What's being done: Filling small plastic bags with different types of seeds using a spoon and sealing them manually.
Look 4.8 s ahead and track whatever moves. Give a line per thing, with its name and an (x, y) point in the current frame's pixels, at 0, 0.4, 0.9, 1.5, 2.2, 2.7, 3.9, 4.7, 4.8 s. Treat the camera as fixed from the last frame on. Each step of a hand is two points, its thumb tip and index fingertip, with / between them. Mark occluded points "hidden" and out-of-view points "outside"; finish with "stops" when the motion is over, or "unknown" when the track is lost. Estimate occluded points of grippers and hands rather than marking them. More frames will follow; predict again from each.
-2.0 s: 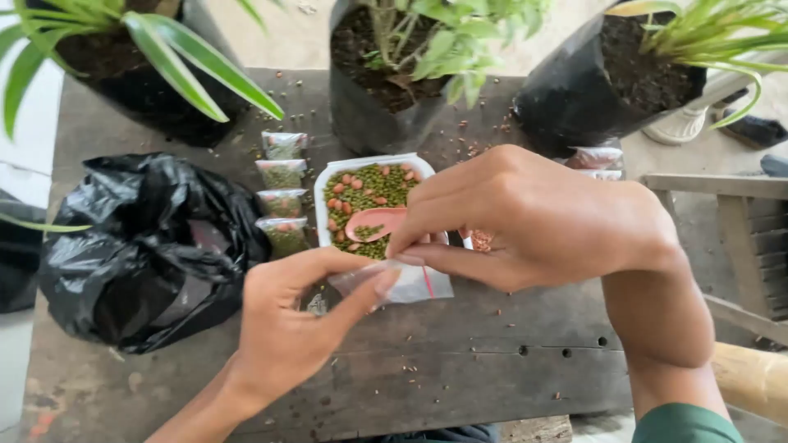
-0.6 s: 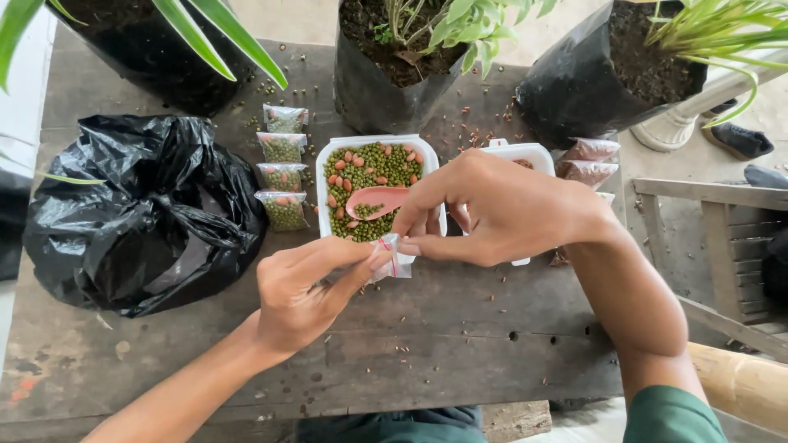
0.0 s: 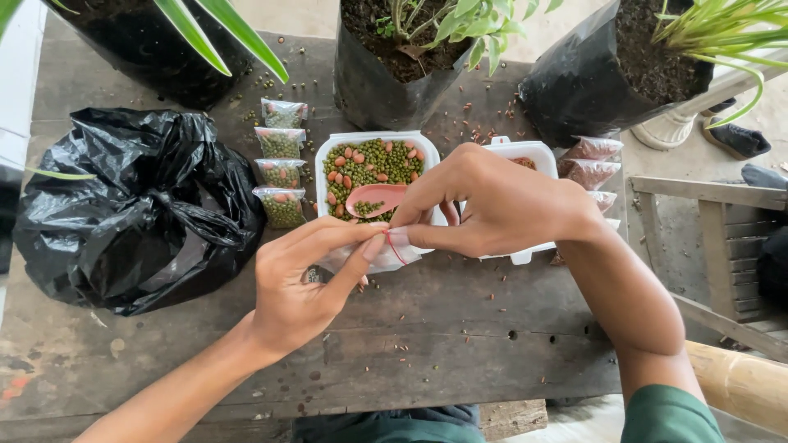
small clear zip bag: (374, 256) (371, 260) (368, 264) (367, 260) (360, 261) (381, 287) (378, 260) (365, 247) (363, 245)
pink plastic spoon: (393, 197) (393, 197) (393, 197) (393, 197) (393, 197) (389, 197) (477, 169) (438, 172) (440, 167)
left hand: (376, 243)/(381, 233) (374, 240)/(376, 243) (425, 293)/(388, 236) (399, 252)/(390, 231) (383, 251)/(385, 243) (414, 298)/(398, 264) (405, 267)/(389, 238) (398, 255)/(377, 222) (395, 255)/(377, 222)
right hand: (392, 241)/(385, 248) (385, 247)/(400, 264) (393, 260)/(400, 255) (392, 256)/(376, 244) (445, 171)/(449, 160) (425, 200)/(427, 186) (507, 176)/(515, 171) (477, 170)/(480, 171) (495, 162)/(492, 164)

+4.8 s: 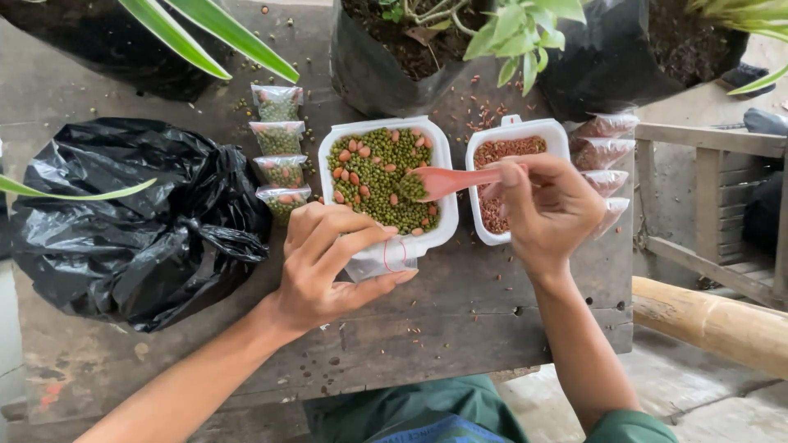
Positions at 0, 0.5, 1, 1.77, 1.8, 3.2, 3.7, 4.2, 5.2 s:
small clear zip bag: (377, 260) (370, 234) (373, 245) (367, 265) (369, 265) (376, 246) stops
pink plastic spoon: (456, 181) (474, 189) (452, 208) (434, 269) (438, 273) (483, 205) (464, 186) (461, 207) (462, 234)
left hand: (410, 267)/(389, 234) (401, 242)/(377, 208) (409, 247)/(386, 219) (414, 262)/(397, 228) (415, 264)/(399, 228) (406, 251)/(391, 219) (401, 252)/(387, 218) (400, 248)/(385, 216) (408, 250)/(393, 217)
right hand: (509, 163)/(504, 162) (554, 175)/(535, 182) (510, 208)/(507, 200) (443, 251)/(451, 235) (443, 251)/(452, 236) (495, 194)/(488, 194) (478, 196)/(468, 191) (473, 189)/(466, 190) (481, 219)/(471, 225)

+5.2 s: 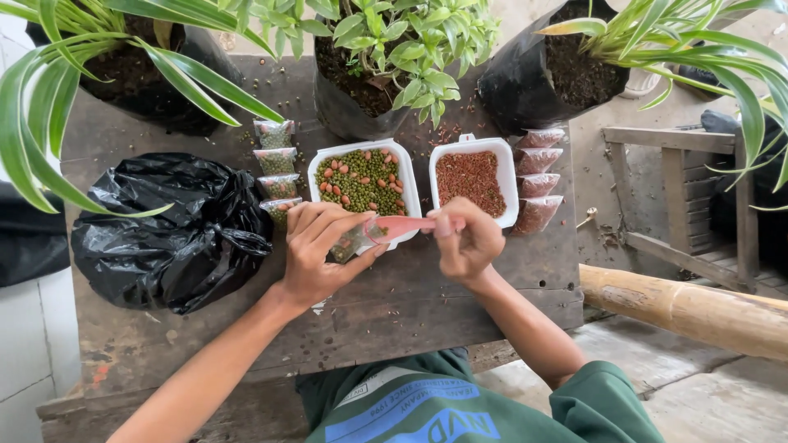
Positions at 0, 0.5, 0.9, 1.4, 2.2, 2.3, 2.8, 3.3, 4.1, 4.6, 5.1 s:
pink plastic spoon: (411, 224) (399, 224) (422, 206) (432, 203) (423, 209) (429, 203) (432, 209) (408, 226) (406, 222) (425, 197) (419, 197)
right hand: (438, 216)/(432, 221) (437, 243)/(427, 231) (459, 223)/(449, 213) (450, 204)/(448, 208) (451, 194)/(442, 200) (462, 186)/(450, 194) (469, 189)/(459, 193) (434, 217)/(429, 221) (450, 240)/(434, 233) (447, 192)/(441, 197) (446, 186)/(435, 189)

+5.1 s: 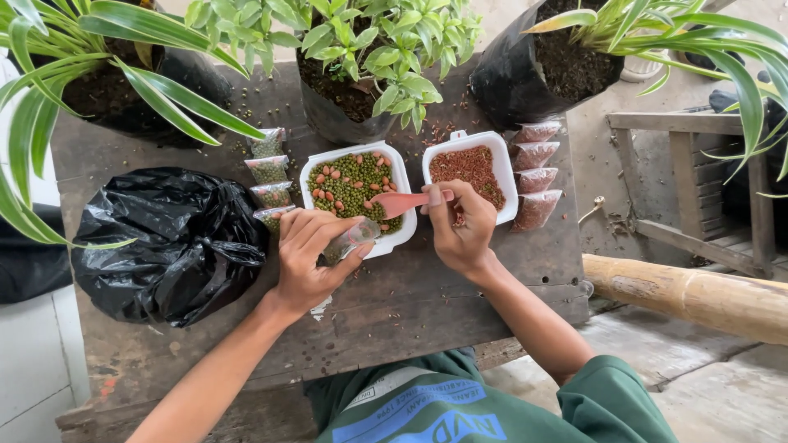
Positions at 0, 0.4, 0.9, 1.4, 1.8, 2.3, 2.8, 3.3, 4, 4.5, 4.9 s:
small clear zip bag: (350, 240) (348, 243) (347, 244) (347, 244) (348, 244) (351, 245) (350, 245) (349, 245) (348, 244) (348, 239) (282, 213)
left hand: (370, 243)/(358, 223) (369, 243)/(357, 224) (370, 241)/(359, 225) (370, 240)/(359, 226) (371, 240)/(362, 227) (371, 240)/(362, 229) (370, 240)/(361, 229) (370, 241)/(361, 228) (372, 239)/(359, 227) (366, 238)/(358, 219) (266, 206)/(306, 191)
right hand: (435, 188)/(425, 192) (459, 181)/(445, 183) (445, 195)/(436, 199) (434, 196)/(425, 202) (433, 192)/(423, 201) (425, 194)/(418, 205) (433, 187)/(422, 198) (432, 189)/(423, 197) (440, 194)/(429, 198) (442, 218)/(429, 222) (419, 201)/(418, 200)

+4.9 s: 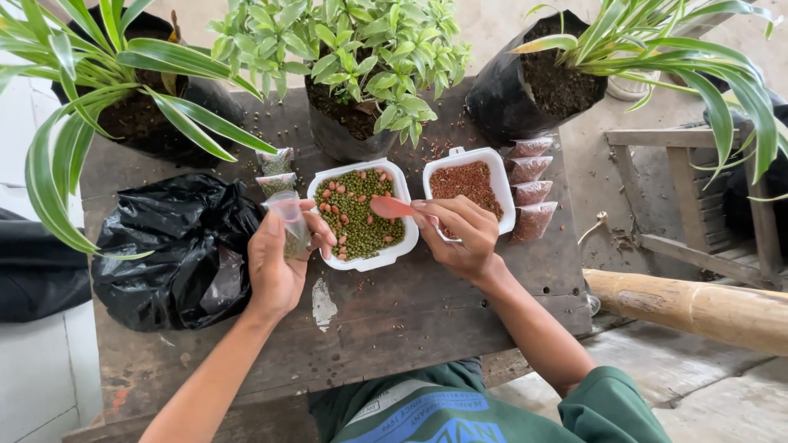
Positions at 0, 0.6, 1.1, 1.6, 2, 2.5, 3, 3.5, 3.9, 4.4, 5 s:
small clear zip bag: (289, 225) (344, 248) (350, 255) (343, 269) (337, 268) (333, 259) (338, 262) (337, 264) (343, 259) (351, 267) (351, 279)
pink plastic spoon: (401, 209) (419, 207) (397, 236) (359, 270) (364, 275) (400, 205) (388, 189) (384, 192) (412, 208) (423, 225) (385, 268)
left hand: (275, 218)/(312, 204) (369, 249)/(354, 227) (372, 256)/(360, 232) (371, 278)/(359, 244) (360, 277)/(347, 237) (349, 267)/(344, 227) (351, 273)/(350, 236) (350, 270)/(349, 236) (362, 264)/(350, 234) (374, 268)/(359, 242) (377, 275)/(366, 250)
right hand: (418, 212)/(417, 210) (448, 190)/(443, 196) (416, 221)/(414, 218) (349, 266)/(357, 256) (378, 269)/(367, 263) (433, 183)/(422, 191) (412, 192)/(406, 190) (404, 201)/(400, 198) (437, 185)/(428, 202) (452, 193)/(440, 212) (400, 253)/(394, 259)

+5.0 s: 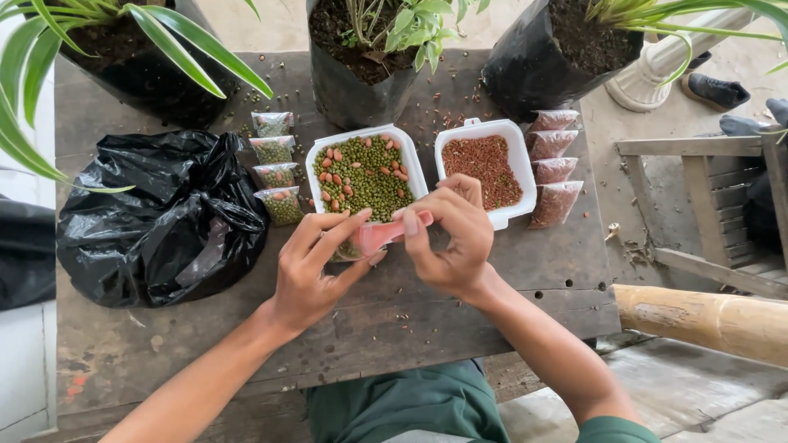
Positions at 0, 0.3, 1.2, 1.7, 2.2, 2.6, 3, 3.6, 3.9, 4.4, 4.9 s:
small clear zip bag: (348, 247) (353, 253) (346, 241) (322, 230) (328, 240) (331, 249) (341, 259) (349, 266) stops
pink plastic spoon: (389, 231) (384, 247) (392, 229) (440, 168) (418, 194) (431, 184) (436, 197) (400, 231) (389, 247) (474, 184) (481, 183)
left hand: (379, 246)/(367, 213) (381, 251)/(372, 221) (373, 245)/(360, 207) (334, 238)/(344, 203) (323, 249)/(345, 227) (342, 260)/(349, 222) (361, 261)/(364, 241) (371, 264)/(372, 245) (373, 255)/(381, 239) stops
right hand: (408, 212)/(400, 223) (392, 248)/(390, 239) (431, 258)/(414, 235) (477, 148)/(459, 158) (442, 159)/(439, 181) (468, 143)/(450, 166) (471, 153)/(448, 176) (428, 193)/(411, 212) (427, 250)/(406, 243) (553, 176)/(510, 172) (547, 160)/(507, 168)

